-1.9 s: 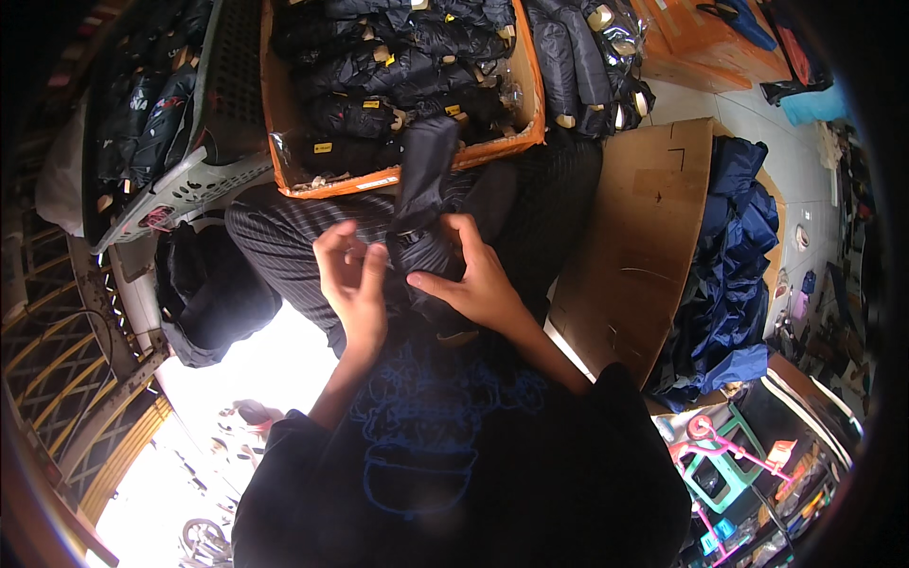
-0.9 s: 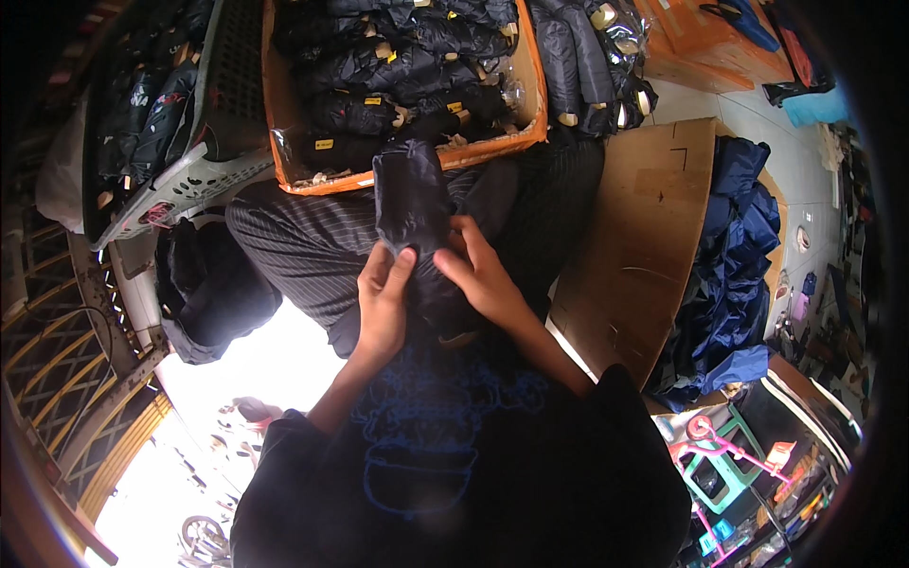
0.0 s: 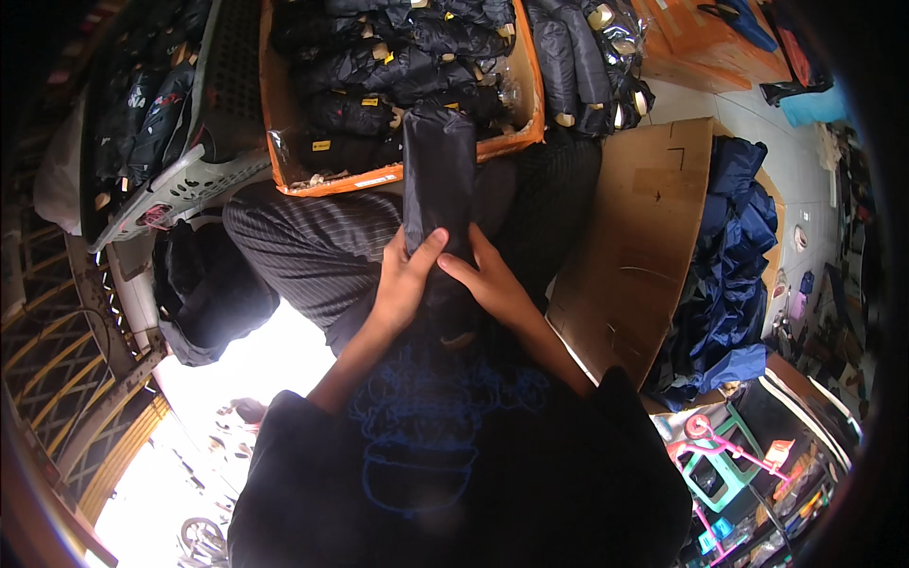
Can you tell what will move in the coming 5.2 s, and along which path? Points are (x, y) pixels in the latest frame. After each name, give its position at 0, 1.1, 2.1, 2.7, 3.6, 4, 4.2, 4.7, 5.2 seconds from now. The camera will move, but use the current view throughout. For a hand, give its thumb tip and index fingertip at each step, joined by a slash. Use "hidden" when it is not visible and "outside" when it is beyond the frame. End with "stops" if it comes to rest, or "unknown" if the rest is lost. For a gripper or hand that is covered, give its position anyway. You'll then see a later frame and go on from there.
dark grey umbrella sleeve: (439, 177) (456, 170) (432, 188) (431, 186) (430, 199) (429, 205) (431, 205) (438, 213) (456, 200)
left hand: (439, 231)/(442, 216) (428, 254)/(424, 235) (452, 235)/(460, 224) (450, 212)/(451, 205) (393, 199)/(450, 208) (400, 209)/(445, 214) (439, 239)/(444, 213) (475, 285)/(453, 218) (468, 281)/(458, 222)
right hand: (437, 260)/(445, 216) (458, 248)/(445, 232) (454, 268)/(445, 248) (458, 264)/(461, 243) (438, 267)/(433, 253) (443, 273)/(444, 244) (446, 275)/(448, 248) (470, 248)/(471, 226) (464, 251)/(460, 239)

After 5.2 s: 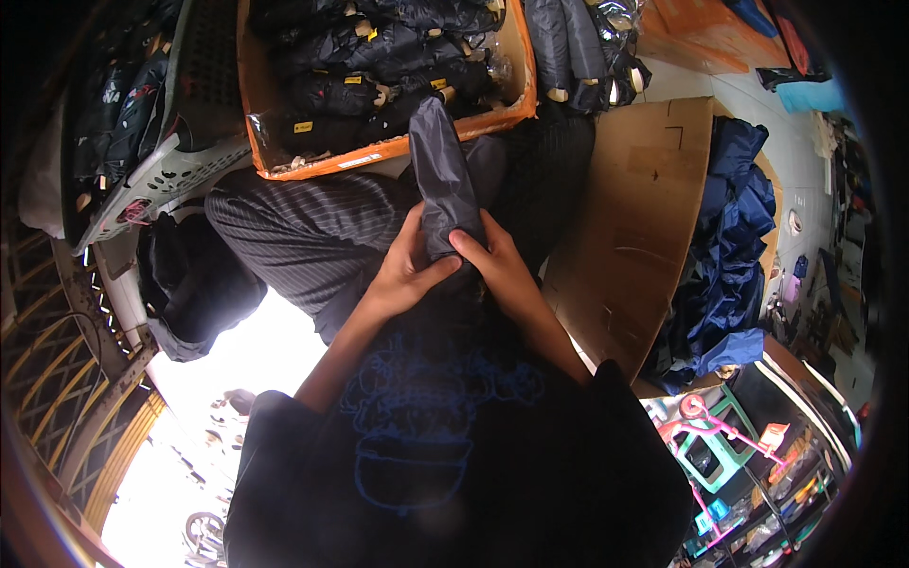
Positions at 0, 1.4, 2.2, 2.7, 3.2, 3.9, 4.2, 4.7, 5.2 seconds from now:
black folded umbrella with wooden handle: (454, 267) (462, 263) (462, 262) (467, 258) (451, 263) (439, 259) (440, 254) stops
dark grey umbrella sleeve: (445, 179) (448, 173) (452, 168) (465, 170) (430, 183) (406, 193) (413, 188) (404, 198) (412, 200)
left hand: (458, 263)/(446, 201) (472, 253)/(437, 194) (475, 251)/(440, 194) (481, 252)/(451, 194) (428, 215)/(437, 179) (444, 244)/(447, 194) (455, 245)/(459, 209) (440, 250)/(454, 219) (451, 268)/(465, 238)
right hand: (454, 231)/(449, 219) (482, 241)/(478, 229) (478, 240)/(468, 230) (492, 220)/(497, 204) (450, 264)/(443, 241) (452, 270)/(447, 244) (441, 275)/(438, 252) (453, 274)/(437, 248) (442, 277)/(448, 236)

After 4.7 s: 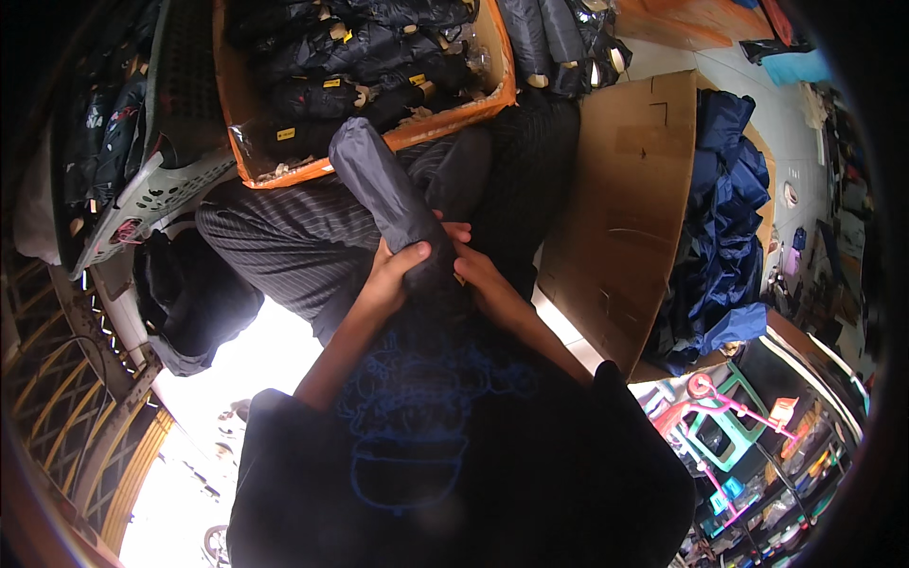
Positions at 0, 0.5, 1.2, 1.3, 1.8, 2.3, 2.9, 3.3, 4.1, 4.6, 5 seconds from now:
black folded umbrella with wooden handle: (423, 250) (425, 246) (418, 216) (418, 212) (395, 181) (402, 183) (518, 110) (637, 35) hidden hidden hidden
dark grey umbrella sleeve: (389, 196) (397, 197) (390, 176) (393, 175) (371, 142) (383, 159) (522, 87) (641, 27) hidden hidden hidden
dark grey umbrella sleeve: (462, 168) (462, 168) (462, 168) (462, 168) (462, 168) (462, 168) (462, 168) (462, 168) (462, 168) (462, 168) (435, 170)
left hand: (428, 245)/(441, 213) (440, 262)/(453, 231) (456, 249)/(459, 209) (458, 248)/(462, 209) (421, 194)/(439, 151) (413, 199)/(422, 141) (479, 196)/(478, 156) (448, 223)/(457, 200) (416, 213)/(422, 198) (442, 232)/(449, 198) (418, 188)/(426, 193)
right hand: (444, 268)/(427, 243) (434, 272)/(437, 230) (435, 250)/(426, 244) (432, 243)/(425, 235) (420, 240)/(416, 226) (411, 227)/(409, 188) (524, 140)/(516, 134) (636, 32)/(634, 49) (614, 26)/(622, 27) (568, 84)/(568, 80) (446, 206)/(471, 136)

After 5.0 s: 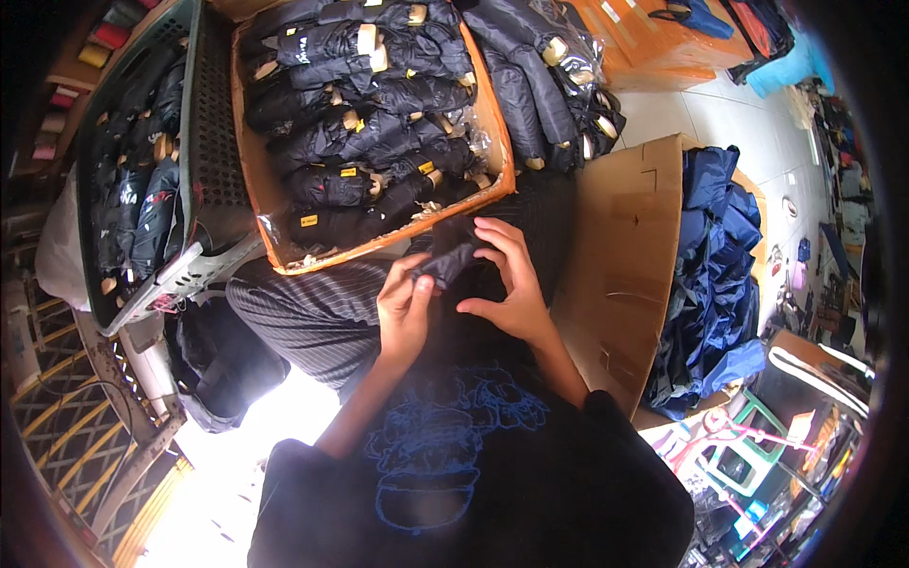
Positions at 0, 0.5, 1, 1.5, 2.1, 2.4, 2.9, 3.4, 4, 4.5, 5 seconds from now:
dark grey umbrella sleeve: (446, 261) (290, 220) (310, 242) (327, 242) (348, 246) (345, 240) (352, 224) (359, 230) (343, 231) (359, 220) (346, 240)
black folded umbrella with wooden handle: (398, 202) (383, 212) (384, 148) (454, 264) (395, 301) (390, 300) (411, 299) (414, 278) (408, 276) (411, 282) (411, 308)
left hand: (431, 279)/(439, 281) (319, 278)/(312, 253) (335, 279)/(324, 252) (351, 287)/(347, 257) (352, 277)/(353, 256) (344, 271)/(347, 259) (352, 276)/(352, 263) (356, 270)/(349, 258) (376, 284)/(367, 269) (377, 282)/(371, 270) (346, 276)/(332, 260)
right hand: (457, 296)/(475, 232) (403, 201)/(373, 198) (397, 174)/(388, 127) (467, 225)/(420, 230) (393, 329)/(365, 262) (395, 321)/(374, 263) (398, 288)/(390, 269) (397, 288)/(417, 246) (397, 293)/(406, 232) (397, 296)/(410, 243) (385, 304)/(401, 256)

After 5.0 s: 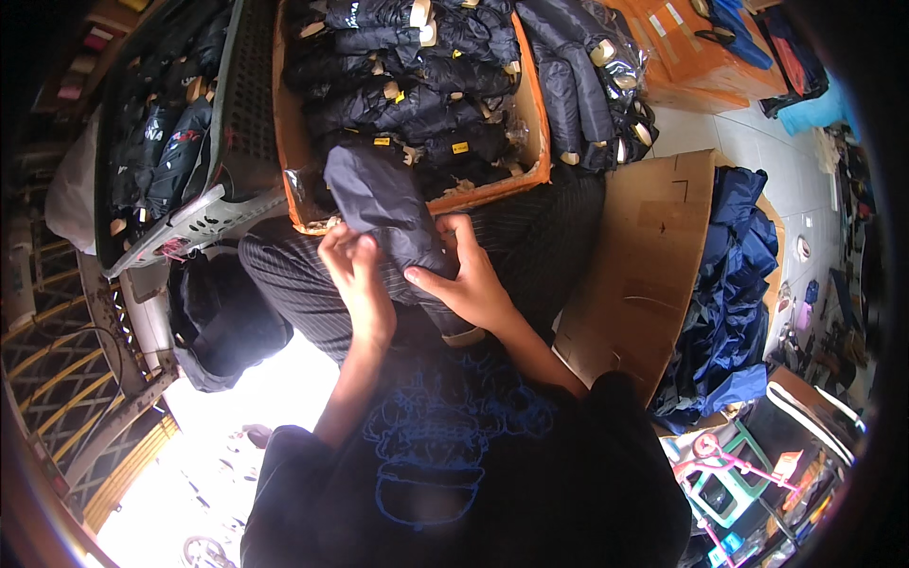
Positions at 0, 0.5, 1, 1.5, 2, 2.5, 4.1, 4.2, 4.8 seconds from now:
dark grey umbrella sleeve: (379, 202) (347, 205) (365, 195) (355, 204) (351, 199) (365, 230) (368, 211) (368, 211) (378, 188)
black folded umbrella with wooden handle: (435, 281) (416, 288) (427, 286) (425, 284) (418, 268) (405, 264) (391, 237) (391, 237) (395, 222)
left hand: (372, 239)/(359, 222) (388, 222)/(396, 214) (387, 263)/(422, 223) (401, 246)/(412, 217) (406, 236)/(414, 207) (420, 271)/(430, 234) (407, 283)/(421, 205) (396, 278)/(409, 198) (371, 248)/(421, 207)
right hand: (408, 274)/(431, 228) (410, 293)/(411, 276) (424, 282)/(425, 261) (423, 276)/(419, 248) (426, 296)/(424, 270) (428, 294)/(431, 247) (422, 285)/(414, 239) (420, 283)/(413, 239) (438, 246)/(399, 246)

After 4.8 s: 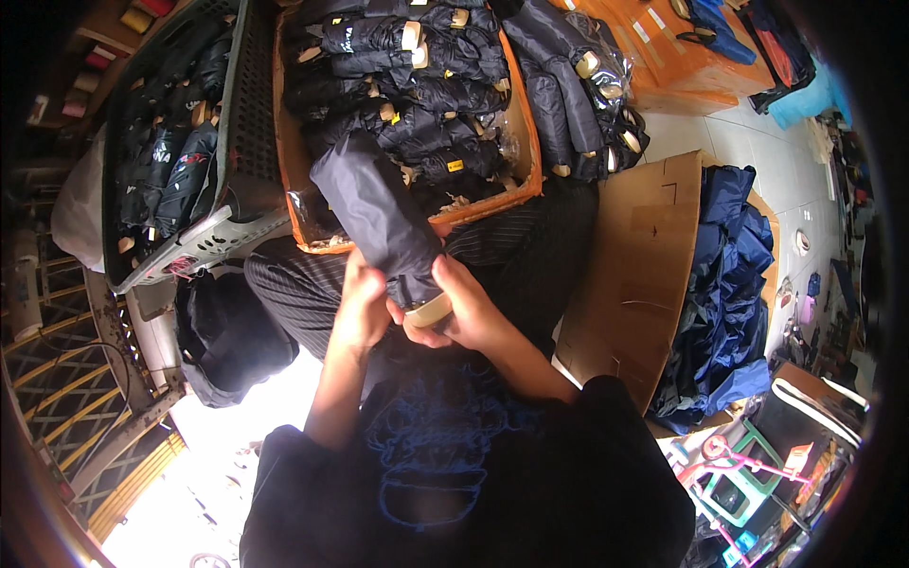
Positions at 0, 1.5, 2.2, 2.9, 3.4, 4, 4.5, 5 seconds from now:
dark grey umbrella sleeve: (375, 207) (384, 229) (394, 224) (375, 206) (388, 186) (368, 211) (371, 221) (388, 225)
black folded umbrella with wooden handle: (392, 239) (395, 248) (405, 247) (396, 239) (403, 224) (389, 239) (389, 244) (398, 249)
left hand: (370, 263)/(415, 224) (360, 193)/(412, 208) (352, 155)/(392, 163) (381, 214)/(405, 181) (440, 255)/(445, 220) (411, 265)/(422, 195) (374, 277)/(435, 209) (361, 193)/(397, 202)
right hand: (433, 260)/(397, 262) (467, 266)/(434, 269) (419, 275)/(420, 264) (425, 276)/(419, 297) (420, 270)/(417, 261) (413, 290)/(410, 269) (415, 288)/(407, 281) (435, 265)/(431, 255)

